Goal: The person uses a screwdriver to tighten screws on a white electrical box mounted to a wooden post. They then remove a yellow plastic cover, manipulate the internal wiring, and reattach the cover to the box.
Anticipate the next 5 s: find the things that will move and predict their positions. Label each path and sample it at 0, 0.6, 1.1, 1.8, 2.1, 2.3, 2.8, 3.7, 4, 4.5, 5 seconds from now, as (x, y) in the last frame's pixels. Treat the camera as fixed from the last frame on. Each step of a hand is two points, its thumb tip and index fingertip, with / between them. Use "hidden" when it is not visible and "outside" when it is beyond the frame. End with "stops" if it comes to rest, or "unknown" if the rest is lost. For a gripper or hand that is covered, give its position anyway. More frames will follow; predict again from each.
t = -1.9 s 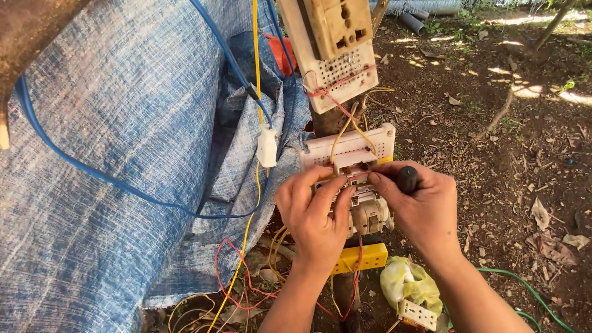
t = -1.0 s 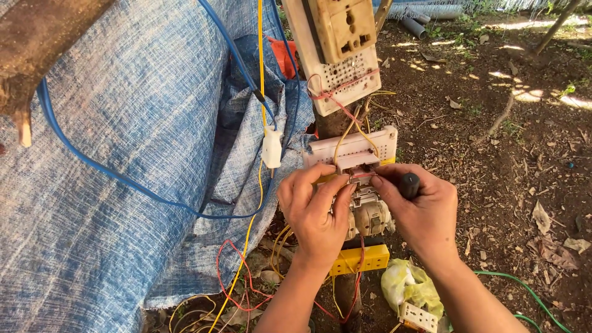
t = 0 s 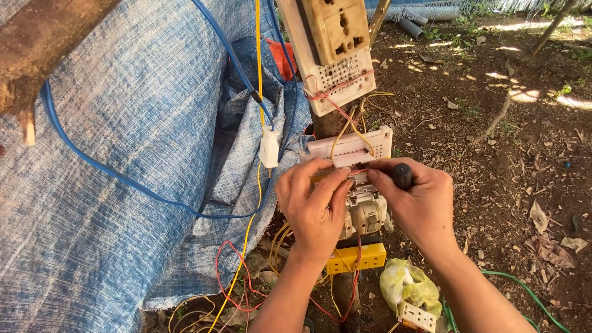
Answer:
black-handled screwdriver: (401, 175) (395, 183) (393, 187) (395, 180) (398, 176) (404, 173) (401, 164) (396, 161) (398, 163) (404, 169) (448, 225)
left hand: (349, 177)/(348, 173) (347, 175)/(347, 171) (347, 175)/(347, 171) (343, 175)/(342, 168) (344, 170)/(343, 167) (344, 169)/(343, 169) (343, 169)/(344, 169) (342, 171)/(343, 168) (343, 171)/(343, 169) (335, 175)/(341, 167) (369, 208)/(353, 178)
right hand: (373, 176)/(373, 171) (368, 175)/(372, 168) (368, 172)/(369, 166) (365, 172)/(371, 166) (368, 173)/(373, 166) (372, 171)/(375, 166) (371, 165)/(373, 158) (368, 170)/(369, 161) (372, 170)/(371, 164) (379, 178)/(379, 167) (440, 234)/(435, 201)

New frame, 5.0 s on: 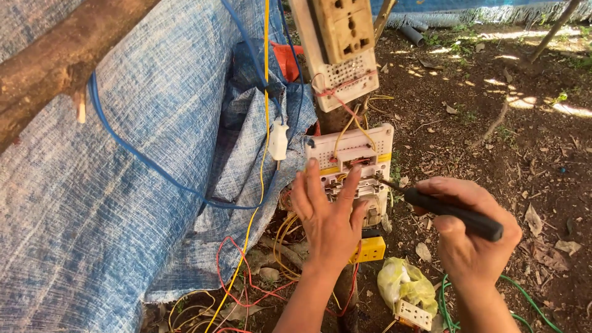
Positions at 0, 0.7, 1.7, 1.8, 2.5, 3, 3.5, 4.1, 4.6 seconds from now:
black-handled screwdriver: (442, 209) (413, 205) (414, 207) (408, 205) (393, 194) (387, 192) (386, 191) (385, 186) (389, 176)
left hand: (369, 199)/(355, 169) (370, 199)/(351, 172) (376, 204)/(358, 172) (373, 199)/(358, 172) (365, 189)/(355, 176) (370, 186)/(355, 171) (367, 185)/(352, 170) (367, 190)/(356, 172) (361, 188)/(353, 173)
right hand: (435, 217)/(431, 188) (404, 212)/(411, 194) (404, 216)/(431, 203) (397, 213)/(424, 201) (383, 199)/(403, 188) (373, 193)/(395, 184) (369, 185)/(393, 180) (368, 173)/(382, 172) (371, 166)/(383, 163)

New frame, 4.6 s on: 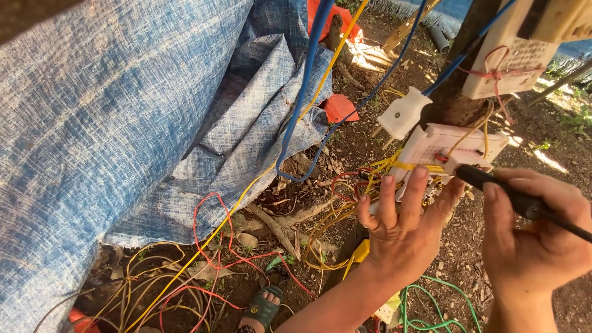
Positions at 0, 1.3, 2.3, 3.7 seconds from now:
black-handled screwdriver: (527, 204) (558, 230) (559, 236) outside
left hand: (430, 196)/(458, 184) (451, 207)/(465, 170) (465, 207)/(473, 185) (451, 202)/(454, 175)
right hand: (497, 185)/(525, 187) (529, 218)/(563, 217) (524, 215)/(553, 215) outside

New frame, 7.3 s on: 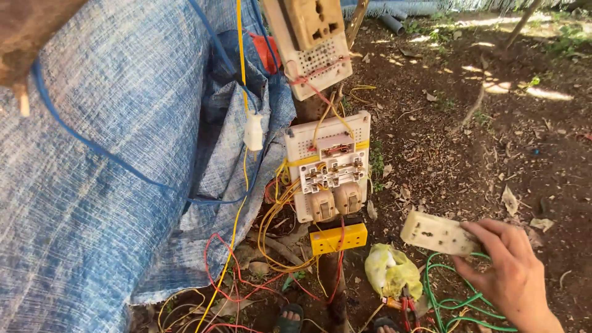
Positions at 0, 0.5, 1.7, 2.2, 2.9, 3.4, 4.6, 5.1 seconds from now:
black-handled screwdriver: hidden hidden hidden (384, 198) (385, 193) (403, 198) hidden hidden
beige socket cover: (440, 234) (349, 183) (339, 175) (338, 175) (337, 173) (351, 188) hidden hidden
right hand: (455, 257)/(468, 224) (369, 199)/(374, 164) (360, 190)/(370, 161) (357, 186)/(370, 166) (357, 187)/(370, 163) (372, 200)/(374, 179) (425, 292)/(433, 292) (348, 248)/(355, 214)

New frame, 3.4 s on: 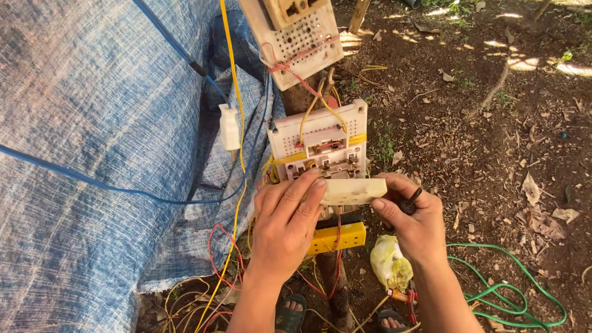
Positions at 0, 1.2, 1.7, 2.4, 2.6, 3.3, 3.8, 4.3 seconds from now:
left hand: (322, 200)/(322, 184) (308, 251)/(299, 223) (303, 230)/(309, 225) (306, 220)/(315, 220) (304, 221)/(313, 220) (310, 222)/(310, 221) (310, 226)/(310, 223) (306, 223)/(303, 220)
right hand: (374, 204)/(378, 180) (435, 288)/(444, 288) (350, 250)/(358, 215) (343, 246)/(354, 217) (344, 243)/(354, 217) (347, 238)/(352, 221) (345, 237)/(351, 221) (341, 238)/(348, 221)

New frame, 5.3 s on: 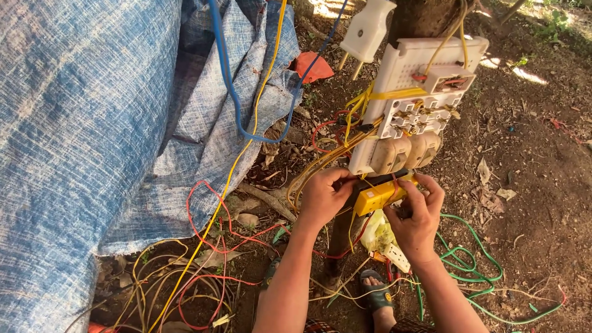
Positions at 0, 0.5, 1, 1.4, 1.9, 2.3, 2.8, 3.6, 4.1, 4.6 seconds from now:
left hand: (353, 181)/(354, 179) (349, 180)/(365, 174) (350, 188)/(360, 176) (351, 178)/(359, 177) (351, 194)/(352, 178) (343, 185)/(347, 178) (349, 195)/(351, 190) (367, 178)/(361, 183) (365, 172)/(355, 179) (348, 197)/(347, 189)
right hand: (387, 200)/(401, 181) (386, 202)/(400, 182) (386, 202)/(401, 182) (388, 202)/(401, 181) (386, 200)/(401, 182) (388, 199)/(404, 182) (391, 199)/(403, 182) (392, 202)/(404, 183) (349, 202)/(371, 180) (355, 202)/(372, 182)

